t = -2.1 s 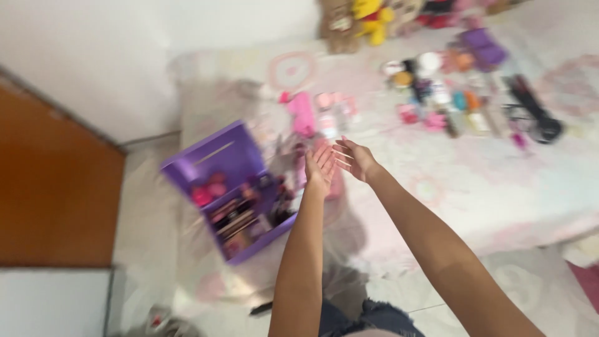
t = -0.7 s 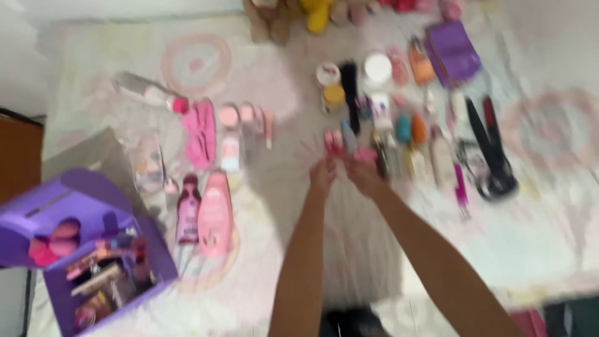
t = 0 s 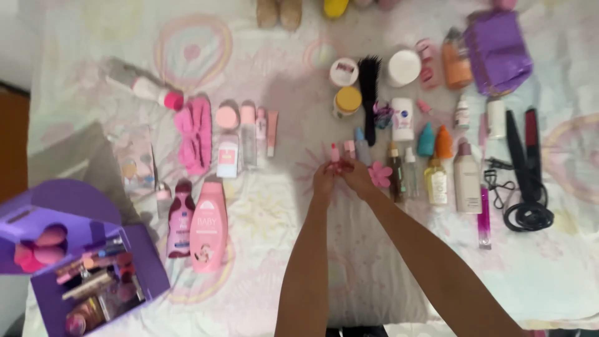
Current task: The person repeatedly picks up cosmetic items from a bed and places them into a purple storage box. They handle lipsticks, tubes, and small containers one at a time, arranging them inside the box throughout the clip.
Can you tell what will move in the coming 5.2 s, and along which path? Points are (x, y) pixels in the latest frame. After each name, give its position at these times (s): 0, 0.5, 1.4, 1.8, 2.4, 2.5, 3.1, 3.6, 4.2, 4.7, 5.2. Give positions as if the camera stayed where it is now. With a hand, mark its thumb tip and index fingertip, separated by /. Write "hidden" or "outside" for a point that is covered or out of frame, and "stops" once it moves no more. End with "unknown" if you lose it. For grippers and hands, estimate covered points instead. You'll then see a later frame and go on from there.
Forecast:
slim pink lip tint tube with red tip: (336, 156) (336, 154) outside outside outside (48, 324) (94, 275) (98, 280) (102, 300) stops
left hand: (331, 165)/(333, 160) (331, 163)/(331, 148) outside outside (63, 327)/(54, 320) (69, 309)/(70, 302) (125, 281)/(129, 275) (126, 284)/(130, 276) (120, 272)/(136, 261) outside outside
right hand: (338, 168)/(338, 159) (344, 182)/(345, 156) outside outside (31, 331)/(36, 322) (54, 301)/(57, 293) (111, 261)/(110, 258) (113, 264)/(113, 261) (149, 278)/(152, 263) outside outside

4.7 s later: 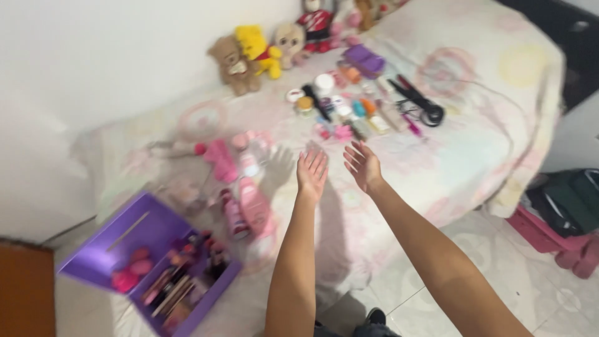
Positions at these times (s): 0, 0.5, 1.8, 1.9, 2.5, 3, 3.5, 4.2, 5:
small red bottle with pale pink cap: (323, 132) (323, 132) (323, 132) (309, 135) (312, 141) (280, 116) (192, 199) (134, 294) (162, 248)
left hand: (301, 155)/(313, 149) (339, 152)/(351, 149) (300, 138)/(301, 137) (303, 137)/(303, 137) (316, 147)/(318, 148) (286, 122)/(277, 120) (209, 198)/(200, 198) (146, 299)/(135, 293) (155, 246)/(169, 245)
right hand: (363, 143)/(352, 142) (400, 137)/(385, 138) (319, 133)/(313, 136) (316, 131)/(311, 134) (316, 141)/(312, 142) (284, 112)/(277, 112) (190, 197)/(176, 193) (131, 295)/(121, 284) (162, 250)/(163, 242)

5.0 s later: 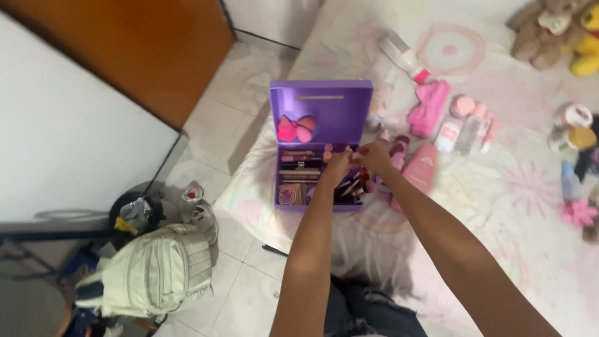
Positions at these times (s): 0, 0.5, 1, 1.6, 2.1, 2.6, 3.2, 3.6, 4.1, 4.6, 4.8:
small red bottle with pale pink cap: (354, 156) (358, 152) hidden hidden (363, 176) stops
small clear bottle with blue cap: (570, 182) (570, 182) (570, 182) (570, 182) (570, 182) (570, 182) (570, 182) (570, 182) (570, 182) (574, 200) (586, 202)
left hand: (348, 147)/(357, 156) (359, 147)/(361, 158) (360, 153)/(363, 154) (370, 138)/(374, 146) (473, 123)/(500, 124) outside outside outside (564, 195)/(549, 200) (576, 206)/(568, 207) (589, 212)/(575, 205)
right hand: (354, 159)/(357, 151) (356, 155)/(359, 157) (354, 165)/(360, 166) (364, 153)/(366, 157) outside/(548, 158) outside outside outside (595, 207)/(592, 206) (585, 212)/(578, 209) (595, 219)/(585, 215)

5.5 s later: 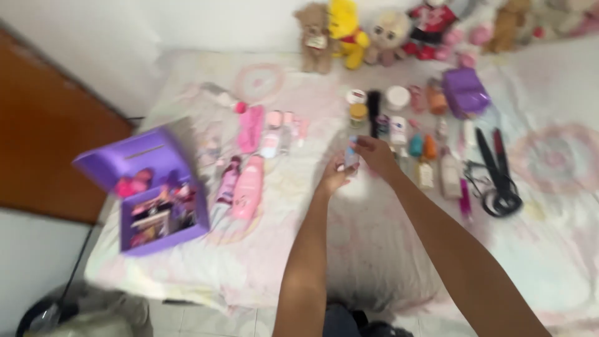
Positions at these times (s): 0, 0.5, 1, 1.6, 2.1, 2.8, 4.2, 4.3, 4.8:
small clear bottle with blue cap: (351, 154) (241, 227) (166, 254) (145, 218) (162, 206) (170, 209) (164, 204) stops
left hand: (357, 165)/(349, 153) (253, 235)/(244, 221) (181, 259)/(172, 243) (126, 238)/(127, 219) (132, 212)/(136, 204) (149, 216)/(150, 205) (188, 218)/(209, 213) (185, 223)/(210, 218) (149, 262)/(191, 243)
right hand: (353, 145)/(354, 140) (234, 226)/(235, 215) (148, 257)/(156, 247) (139, 212)/(143, 198) (157, 202)/(162, 195) (168, 210)/(171, 205) (220, 218)/(227, 216) (230, 228)/(230, 222) (238, 272)/(234, 255)

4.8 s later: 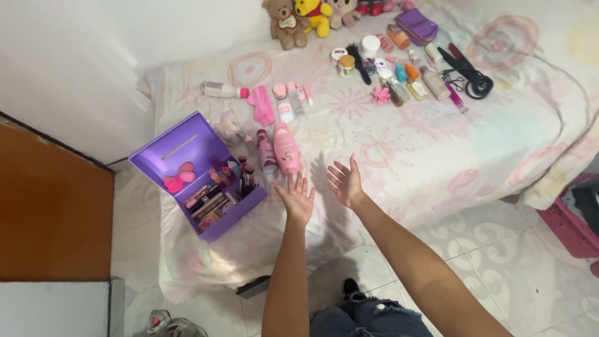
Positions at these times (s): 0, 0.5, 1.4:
left hand: (270, 186)/(291, 170) (233, 244)/(258, 218) (163, 263)/(183, 237)
right hand: (354, 155)/(333, 161) (334, 193)/(313, 198) (275, 169)/(262, 181)

